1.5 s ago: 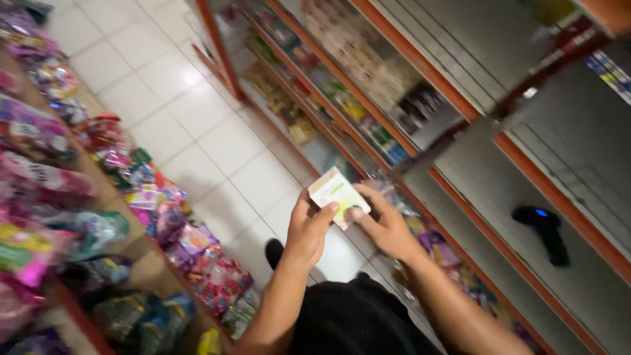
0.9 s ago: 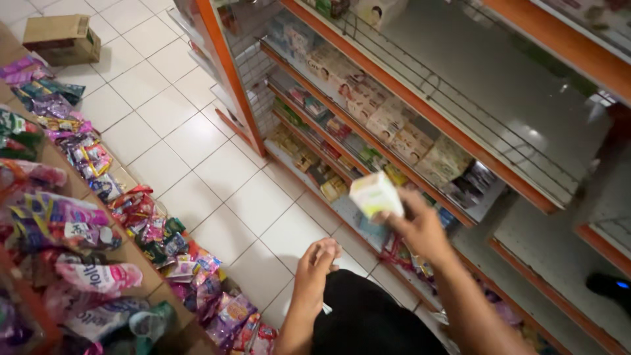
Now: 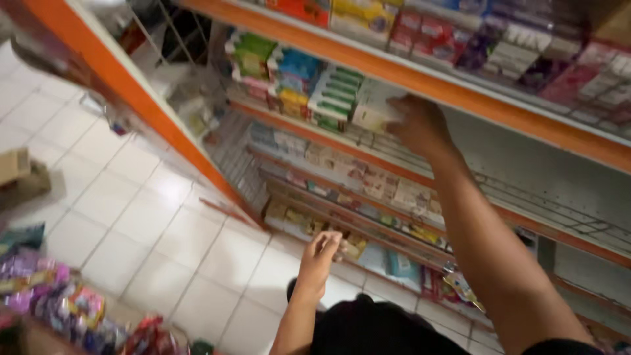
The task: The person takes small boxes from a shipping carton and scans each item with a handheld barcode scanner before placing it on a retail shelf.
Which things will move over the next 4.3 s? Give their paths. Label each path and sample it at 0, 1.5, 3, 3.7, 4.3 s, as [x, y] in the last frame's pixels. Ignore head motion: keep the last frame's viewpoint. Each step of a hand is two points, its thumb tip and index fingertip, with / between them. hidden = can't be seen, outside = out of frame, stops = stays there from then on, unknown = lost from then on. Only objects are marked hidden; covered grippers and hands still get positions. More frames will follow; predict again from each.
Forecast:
white and green soap box: [385, 102] [370, 128] hidden hidden hidden
left hand: [336, 246]/[341, 247] [294, 245]/[300, 249] [449, 352]/outside outside outside
right hand: [385, 135]/[388, 110] [367, 99]/[372, 94] outside outside outside

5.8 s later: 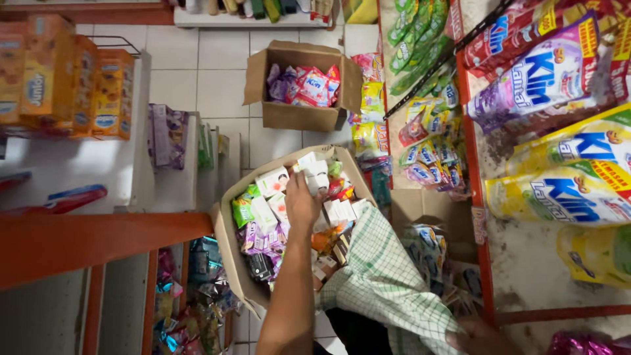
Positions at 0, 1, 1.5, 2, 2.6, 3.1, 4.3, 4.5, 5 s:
white and purple soap box: [263, 213] [272, 210] [328, 286] [311, 261] [275, 231] stops
white and green soap box with a woman's face: [317, 177] [331, 203] [331, 203] [331, 203] [331, 203] [322, 199] outside outside outside
green and white checked cloth: [389, 286] [393, 274] [348, 232] [371, 238] [461, 288] [420, 291] [356, 328] outside outside
left hand: [322, 194]/[302, 172] [279, 206]/[255, 200] [315, 273]/[324, 238] [304, 258]/[299, 257] [309, 232]/[294, 218] [323, 203]/[315, 196] outside outside outside
right hand: [450, 333]/[444, 337] [444, 305]/[432, 302] [347, 277]/[341, 250] [426, 223]/[405, 220] [547, 287]/[498, 268] [485, 290]/[459, 278] outside outside outside

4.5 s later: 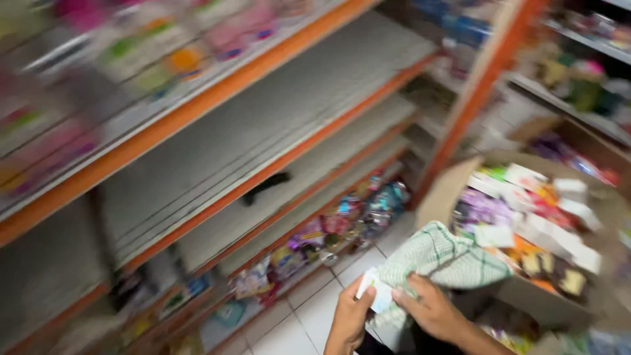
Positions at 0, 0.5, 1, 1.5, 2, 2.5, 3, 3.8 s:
white and green soap box with a woman's face: [375, 290] [330, 323] [291, 352] [359, 299] [400, 246] [391, 243] [404, 251] [289, 335]
green and white checked cloth: [439, 261] [271, 341] [304, 345] [364, 253] [410, 224] [398, 239] [401, 229] [316, 303]
left hand: [374, 288]/[377, 273] [299, 347]/[311, 330] [284, 346]/[287, 332] [358, 276]/[361, 269] [396, 248]/[390, 233] [377, 239]/[376, 231] [389, 244]/[394, 239] [300, 317]/[296, 305]
right hand: [393, 293]/[389, 284] outside [318, 354]/[306, 334] [379, 278]/[374, 275] [409, 239]/[397, 225] [395, 241]/[383, 238] [401, 223]/[391, 223] [319, 301]/[308, 292]

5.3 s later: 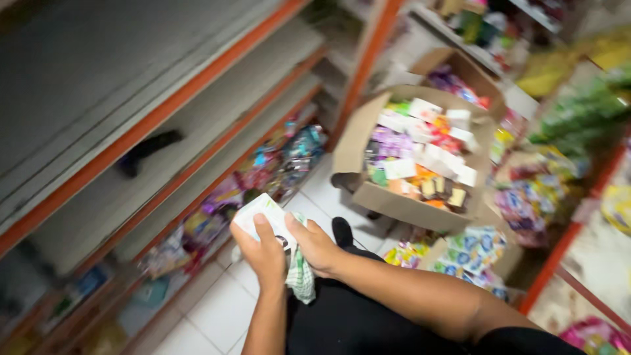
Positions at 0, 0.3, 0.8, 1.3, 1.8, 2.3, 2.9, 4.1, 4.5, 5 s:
white and green soap box with a woman's face: [265, 223] [332, 177] [371, 160] [297, 209] [205, 341] outside outside outside outside outside
green and white checked cloth: [300, 271] [355, 215] [414, 182] [396, 185] hidden hidden hidden hidden hidden hidden
black handheld barcode scanner: [146, 153] [146, 153] [146, 153] [146, 153] [151, 159] [128, 165] [137, 170] [112, 339] [92, 332] outside
left hand: [259, 216]/[249, 210] [336, 171]/[315, 162] [350, 146]/[360, 139] [281, 205]/[286, 190] outside/[189, 338] outside outside outside outside outside
right hand: [291, 216]/[273, 225] [357, 179]/[343, 179] [433, 182]/[426, 169] [415, 144]/[418, 138] [162, 161]/[152, 142] [114, 188]/[103, 160] [143, 181]/[136, 160] [137, 352]/[134, 349] outside/[103, 347] outside

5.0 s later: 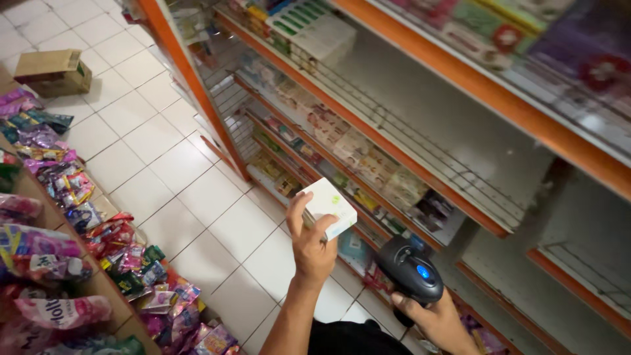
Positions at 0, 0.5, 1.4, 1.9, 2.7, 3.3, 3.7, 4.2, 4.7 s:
white and green soap box with a woman's face: [328, 208] [311, 195] [288, 202] [307, 196] [344, 210] [402, 288] [455, 319] [430, 311] [389, 279]
black handheld barcode scanner: [411, 271] [347, 194] [355, 233] [342, 259] [367, 278] [510, 319] [537, 306] [543, 297] [547, 304]
left hand: [332, 222]/[332, 217] [308, 218]/[314, 207] [284, 190]/[283, 169] [311, 188]/[308, 167] [350, 204]/[348, 181] [410, 284]/[408, 265] [449, 299]/[464, 297] [416, 295]/[438, 291] [369, 264]/[389, 253]
right hand: [398, 300]/[398, 282] [332, 221]/[347, 193] [352, 266]/[353, 245] [349, 297]/[350, 250] [368, 312]/[370, 276] [506, 345]/[517, 339] [549, 306]/[560, 304] [550, 310]/[573, 299] [552, 320]/[576, 322]

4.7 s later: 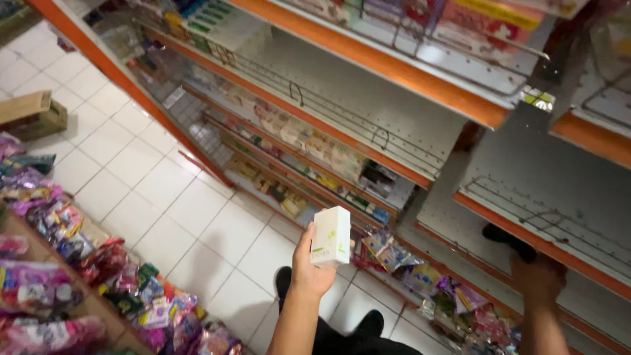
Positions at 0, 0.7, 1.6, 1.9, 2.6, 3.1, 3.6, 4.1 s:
white and green soap box with a woman's face: [330, 236] [256, 157] [252, 82] [274, 49] [265, 61] [263, 61] hidden hidden
black handheld barcode scanner: [509, 241] [521, 232] stops
left hand: [309, 225]/[329, 212] [233, 159]/[241, 146] [201, 138]/[212, 128] [215, 159]/[226, 156] [216, 172]/[225, 173] [221, 179]/[229, 181] [278, 206]/[284, 208] outside
right hand: [511, 254]/[534, 252] [255, 169]/[269, 144] [252, 91]/[274, 71] [278, 60]/[298, 58] [270, 57]/[284, 53] [269, 61]/[283, 55] [302, 179]/[306, 170] outside

